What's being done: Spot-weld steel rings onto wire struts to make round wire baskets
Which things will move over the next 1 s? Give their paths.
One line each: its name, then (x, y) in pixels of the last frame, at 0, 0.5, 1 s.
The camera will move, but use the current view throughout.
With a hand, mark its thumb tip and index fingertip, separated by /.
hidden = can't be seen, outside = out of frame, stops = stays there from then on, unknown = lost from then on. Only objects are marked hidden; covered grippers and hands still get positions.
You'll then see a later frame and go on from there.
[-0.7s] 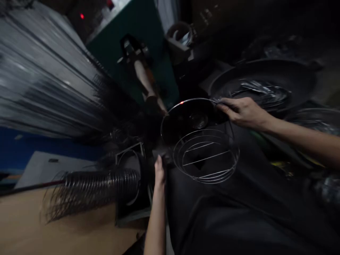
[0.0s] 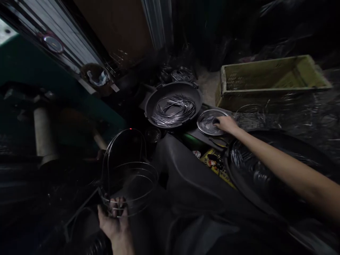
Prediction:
round wire basket: (129, 177) (123, 164) (111, 177)
left hand: (101, 206)/(107, 202) (98, 190)/(108, 184) (85, 207)/(98, 198)

